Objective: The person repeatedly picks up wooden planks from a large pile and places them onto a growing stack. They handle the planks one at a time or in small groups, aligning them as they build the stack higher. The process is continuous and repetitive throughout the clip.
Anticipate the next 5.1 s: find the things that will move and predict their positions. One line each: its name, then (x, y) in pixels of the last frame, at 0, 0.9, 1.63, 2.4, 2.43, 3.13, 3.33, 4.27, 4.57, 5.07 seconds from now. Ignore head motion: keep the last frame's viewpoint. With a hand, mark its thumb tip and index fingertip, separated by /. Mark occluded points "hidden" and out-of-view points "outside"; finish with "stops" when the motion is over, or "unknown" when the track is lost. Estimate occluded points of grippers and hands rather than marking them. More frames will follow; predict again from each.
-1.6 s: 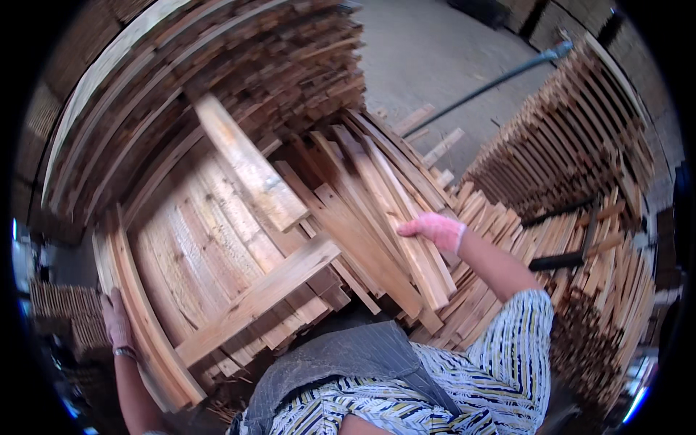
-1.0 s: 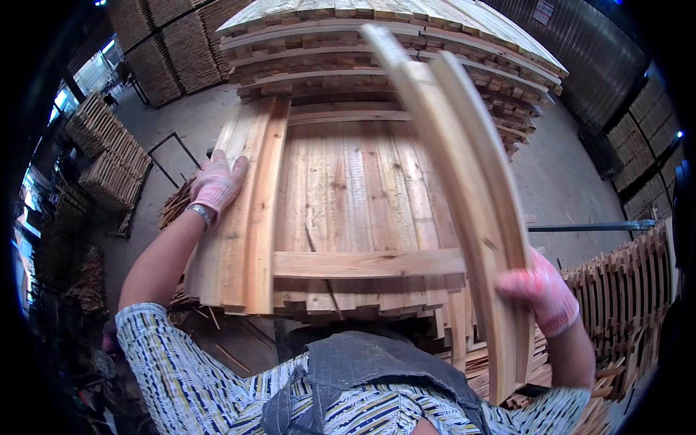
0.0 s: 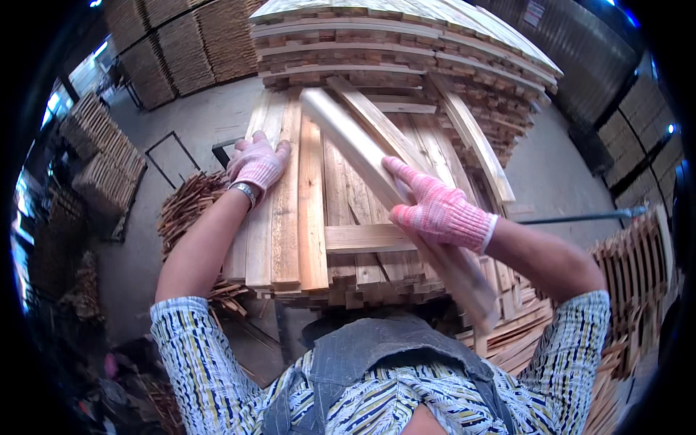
pale wooden plank: (391, 196) (310, 199) (306, 190) stops
pale knotted plank: (386, 136) (386, 136) (422, 150) (330, 191) stops
brown wooden plank: (402, 154) (402, 154) (402, 154) (415, 186) (420, 186) (353, 184) stops
left hand: (284, 143)/(256, 138) (277, 142)/(257, 140) (278, 146)/(257, 140) (272, 147)/(253, 140) (271, 149)/(251, 141) (238, 142)/(234, 140) (236, 139)/(228, 130) (231, 147)/(222, 135) (191, 160)/(196, 144) (210, 153)/(201, 142)
right hand: (397, 210)/(393, 160) (294, 186)/(298, 156) (410, 157)/(411, 116) (394, 171)/(391, 149) (398, 172)/(393, 151) (494, 233)/(517, 188) (508, 246)/(528, 240) (492, 241)/(510, 229) (492, 240)/(508, 231) (491, 242)/(498, 238)

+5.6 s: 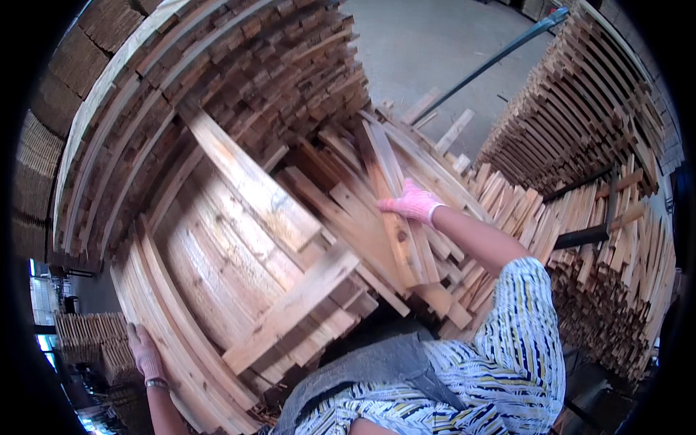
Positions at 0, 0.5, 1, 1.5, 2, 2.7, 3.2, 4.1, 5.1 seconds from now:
bunch of planks with an orange knotted plank: (397, 212) (392, 206) (374, 200) (370, 197) (382, 203) (217, 297) (205, 320) (237, 268) hidden
left hand: (139, 328)/(131, 326) (136, 317)/(129, 314) (139, 323)/(140, 321) (144, 323)/(140, 322) (160, 320)/(148, 310) (151, 318)/(144, 320) (149, 311)/(138, 310) (152, 317)/(142, 316) (136, 335)/(126, 329)
right hand: (382, 204)/(408, 184) (366, 196)/(387, 195) (354, 199)/(386, 182) (355, 195)/(383, 173) (397, 269)/(391, 171) (171, 288)/(191, 292) (157, 316)/(156, 255) (189, 277)/(192, 233) (418, 167)/(441, 146)

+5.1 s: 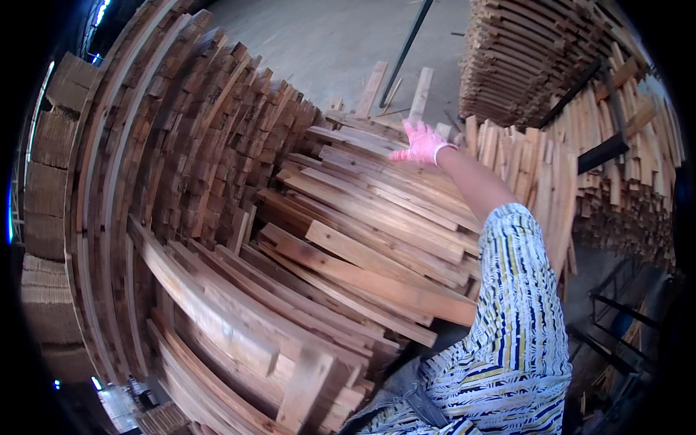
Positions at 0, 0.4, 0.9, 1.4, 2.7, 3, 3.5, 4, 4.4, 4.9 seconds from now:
bunch of pale narrow planks: hidden hidden (386, 146) (401, 163) (359, 128) (101, 315) (106, 398) (237, 342) (233, 372) (242, 370)
left hand: (205, 427)/(195, 423) (203, 426)/(195, 423) (204, 430)/(198, 426) (205, 431)/(199, 428) (212, 418)/(201, 416) (209, 412)/(201, 412) stops
right hand: (392, 161)/(408, 123) (387, 173)/(396, 132) (382, 166)/(398, 133) (388, 180)/(394, 141) (357, 126)/(347, 79) unknown

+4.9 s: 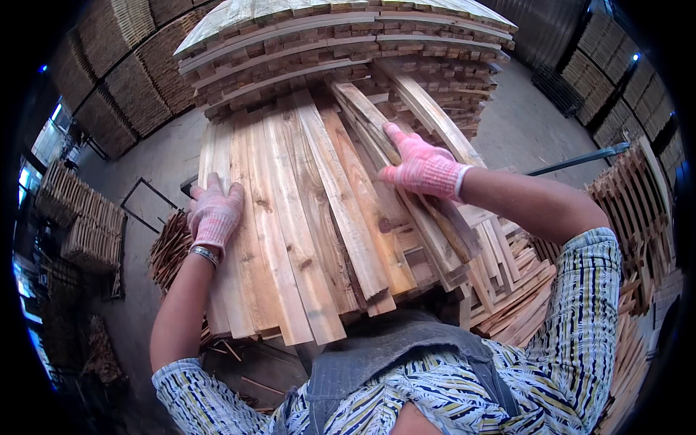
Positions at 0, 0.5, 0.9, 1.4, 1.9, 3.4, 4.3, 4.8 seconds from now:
bunch of pale narrow planks: (405, 179) (406, 180) (380, 191) (401, 173) (396, 168) hidden hidden hidden
bunch of flat pinkish planks: hidden hidden hidden hidden hidden (496, 209) (484, 179) (499, 171)
right hand: (390, 178)/(399, 123) (387, 165)/(392, 114) (354, 182)/(366, 134) (377, 158)/(386, 117) (379, 156)/(391, 125) (494, 205)/(495, 203) (484, 171)/(483, 176) (498, 168)/(499, 170)

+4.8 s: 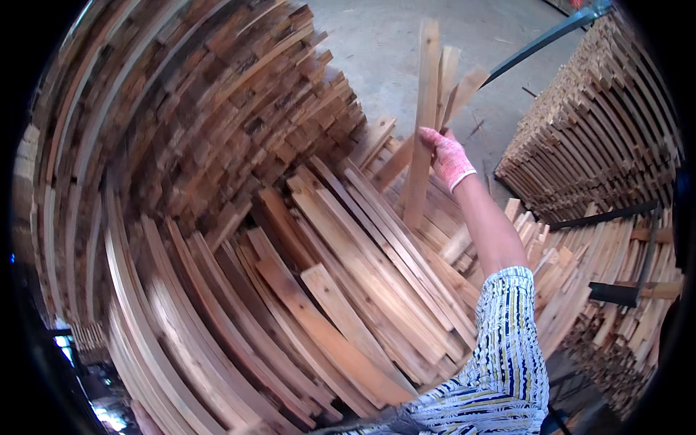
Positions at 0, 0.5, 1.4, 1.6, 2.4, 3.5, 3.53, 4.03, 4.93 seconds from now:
bunch of flat pinkish planks: (426, 130) (402, 118) hidden hidden (177, 398) (194, 404) stops
right hand: (421, 129)/(429, 125) (389, 149)/(431, 85) unknown

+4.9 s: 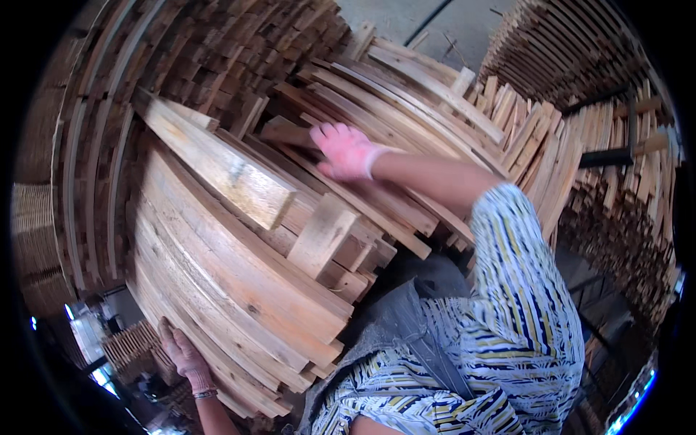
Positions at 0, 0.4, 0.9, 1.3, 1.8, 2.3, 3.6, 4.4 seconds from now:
pair of orange-brown planks: (353, 174) (380, 157) (469, 96) (393, 128) (363, 113) (302, 129) (289, 157) (273, 197)
left hand: (174, 328)/(161, 317) (182, 324)/(167, 313) (182, 318)/(167, 310) (178, 300)/(151, 288) (224, 132)/(242, 130) (196, 145)/(209, 126) (222, 138)/(190, 132) (184, 143)/(172, 132)
right hand: (320, 164)/(318, 131) (394, 174)/(395, 142) (470, 121)/(426, 74) (448, 201)/(403, 190) (441, 222)/(406, 160) (317, 131)/(307, 97) (267, 120)/(263, 128) (242, 180)/(235, 165)

